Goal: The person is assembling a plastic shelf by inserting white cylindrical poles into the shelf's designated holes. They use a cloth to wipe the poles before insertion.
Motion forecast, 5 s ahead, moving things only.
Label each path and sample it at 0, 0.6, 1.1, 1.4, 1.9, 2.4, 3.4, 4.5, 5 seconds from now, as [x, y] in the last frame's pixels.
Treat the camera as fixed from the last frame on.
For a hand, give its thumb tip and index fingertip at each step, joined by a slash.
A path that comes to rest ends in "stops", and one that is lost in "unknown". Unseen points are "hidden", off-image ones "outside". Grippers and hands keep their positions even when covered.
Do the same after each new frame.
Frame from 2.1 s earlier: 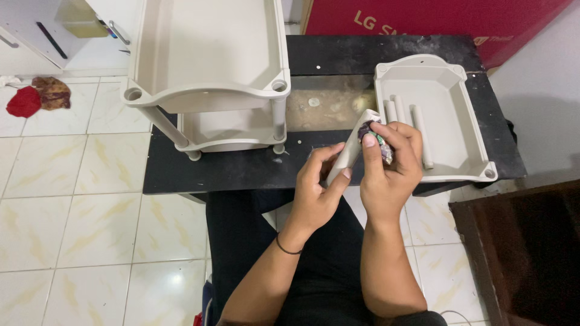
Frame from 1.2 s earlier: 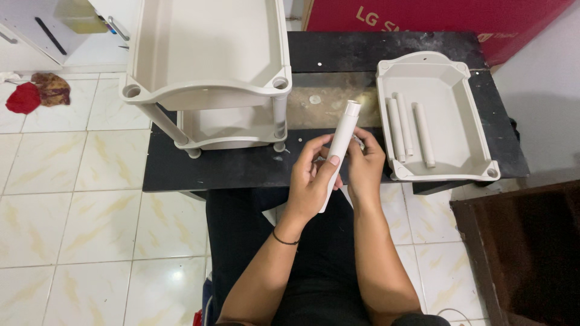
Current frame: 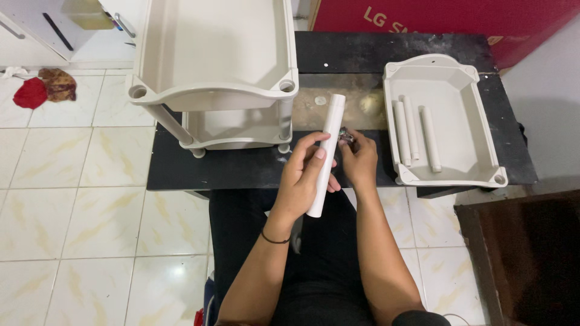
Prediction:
white plastic pole: [326, 154] [290, 168] [240, 80] [256, 50] [269, 51] [275, 59] [278, 48] [280, 54] [303, 48]
small patterned cloth: [346, 138] [331, 144] stops
left hand: [322, 151]/[329, 135] [287, 149]/[299, 136] [223, 73]/[242, 38] outside outside/[286, 28] [320, 9]/[301, 41] [315, 7]/[297, 34] [303, 26]/[293, 24] [410, 117]/[413, 103]
right hand: [342, 139]/[349, 126] [311, 141]/[301, 119] [263, 102]/[264, 77] [262, 102]/[269, 87] [274, 110]/[270, 60] [256, 117]/[276, 75] [257, 108]/[282, 61] [269, 124]/[284, 79] [404, 128]/[411, 115]

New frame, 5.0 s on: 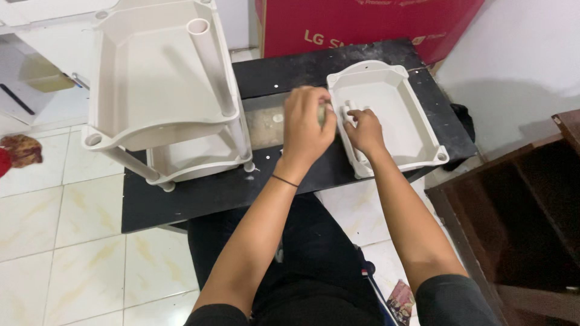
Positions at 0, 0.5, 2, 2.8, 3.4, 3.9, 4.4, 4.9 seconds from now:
white plastic pole: [369, 130] [373, 125] [269, 158] [283, 183] [286, 191] [286, 193] [285, 193] [291, 196]
small patterned cloth: [289, 150] [289, 150] [291, 148] [290, 156] [293, 161] [295, 157] [296, 159] [304, 155]
left hand: [329, 109]/[326, 97] [373, 161]/[373, 150] [269, 166]/[272, 153] [277, 175]/[280, 152] [276, 176]/[288, 172] [277, 178]/[290, 176] [275, 178]/[287, 175] [283, 180]/[294, 178]
right hand: [344, 123]/[347, 111] [375, 152]/[383, 145] [289, 152]/[286, 148] [289, 160]/[289, 145] [292, 162]/[290, 150] [296, 161]/[291, 148] [292, 164]/[288, 150] [299, 157]/[298, 146]

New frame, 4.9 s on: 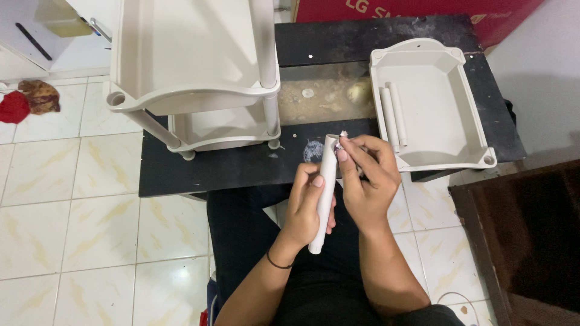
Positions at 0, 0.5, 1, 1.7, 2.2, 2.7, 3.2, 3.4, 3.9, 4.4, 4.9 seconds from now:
white plastic pole: [324, 194] [318, 185] [302, 126] [319, 176] [327, 181] [321, 178] [322, 181] [325, 182] [320, 182] [329, 181] [329, 182]
small patterned cloth: [343, 148] [329, 151] [309, 85] [331, 138] [342, 133] [336, 147] [338, 143] [339, 144] [335, 146] [363, 145] [354, 145]
left hand: [318, 176]/[328, 173] [305, 168]/[318, 165] [294, 104]/[299, 107] [314, 157]/[303, 108] [324, 162]/[318, 115] [319, 161]/[309, 115] [318, 163]/[312, 120] [321, 164]/[316, 120] [315, 165]/[308, 121] [325, 164]/[320, 119] [327, 163]/[320, 118]
right hand: [340, 152]/[342, 141] [328, 159]/[326, 142] [314, 104]/[313, 78] [336, 145]/[339, 132] [345, 142]/[347, 124] [342, 156]/[336, 136] [332, 149]/[336, 133] [337, 151]/[339, 133] [328, 156]/[329, 137] [355, 148]/[364, 138] [347, 141]/[351, 124]

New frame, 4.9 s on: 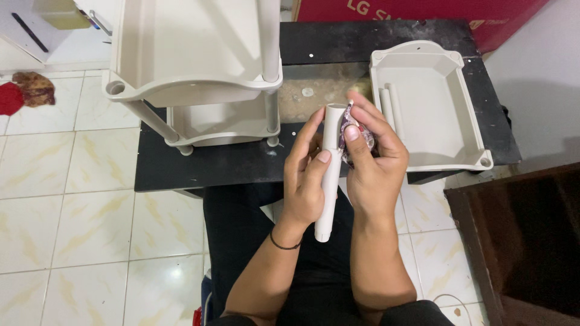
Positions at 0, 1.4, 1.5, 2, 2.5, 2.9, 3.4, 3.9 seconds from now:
small patterned cloth: [355, 136] [334, 127] [344, 121] [349, 122] [340, 125] [347, 119] [338, 130] [347, 120]
left hand: [328, 154]/[322, 109] [313, 153]/[310, 111] [319, 156]/[318, 115] [324, 153]/[322, 113] [314, 148]/[309, 108] [321, 152]/[317, 109] [315, 149]/[310, 109] [321, 149]/[320, 110]
right hand: [349, 131]/[353, 115] [334, 140]/[338, 125] [343, 135]/[345, 119] [344, 134]/[343, 113] [339, 150]/[332, 121] [342, 133]/[342, 115] [333, 139]/[332, 123] [339, 132]/[342, 115]

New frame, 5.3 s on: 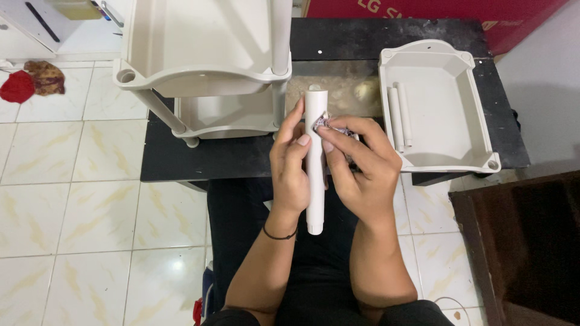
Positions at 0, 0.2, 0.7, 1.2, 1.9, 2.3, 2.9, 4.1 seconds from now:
white plastic pole: [315, 162] [331, 168] [331, 168] [319, 164] [321, 166] [327, 170] [334, 173] [334, 171]
small patterned cloth: [332, 129] [359, 116] [355, 129] [341, 152] [346, 157] [357, 165] [366, 158] [363, 162]
left hand: [303, 137]/[304, 96] [325, 143]/[329, 103] [321, 142]/[324, 100] [306, 139]/[308, 102] [306, 138]/[310, 101] [314, 142]/[319, 106] [323, 144]/[327, 108] [322, 142]/[326, 105]
right hand: [334, 140]/[328, 125] [353, 121]/[353, 110] [345, 129]/[352, 120] [328, 150]/[332, 137] [325, 146]/[337, 141] [335, 141]/[347, 153] [348, 134]/[357, 152] [341, 137]/[354, 154]

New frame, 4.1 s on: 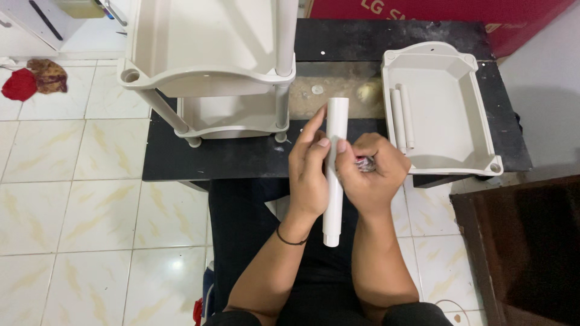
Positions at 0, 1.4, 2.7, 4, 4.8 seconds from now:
white plastic pole: [334, 172] [316, 155] [323, 167] [335, 168] [336, 169]
small patterned cloth: [363, 163] [338, 206] [343, 171] [361, 136] [370, 131]
left hand: [323, 143]/[326, 106] [303, 126]/[306, 103] [310, 138]/[313, 107] [328, 137]/[342, 120] [328, 135]/[344, 123]
right hand: [341, 138]/[355, 155] [313, 188]/[330, 198] [314, 149]/[335, 158] [333, 112]/[353, 123] [340, 110]/[361, 118]

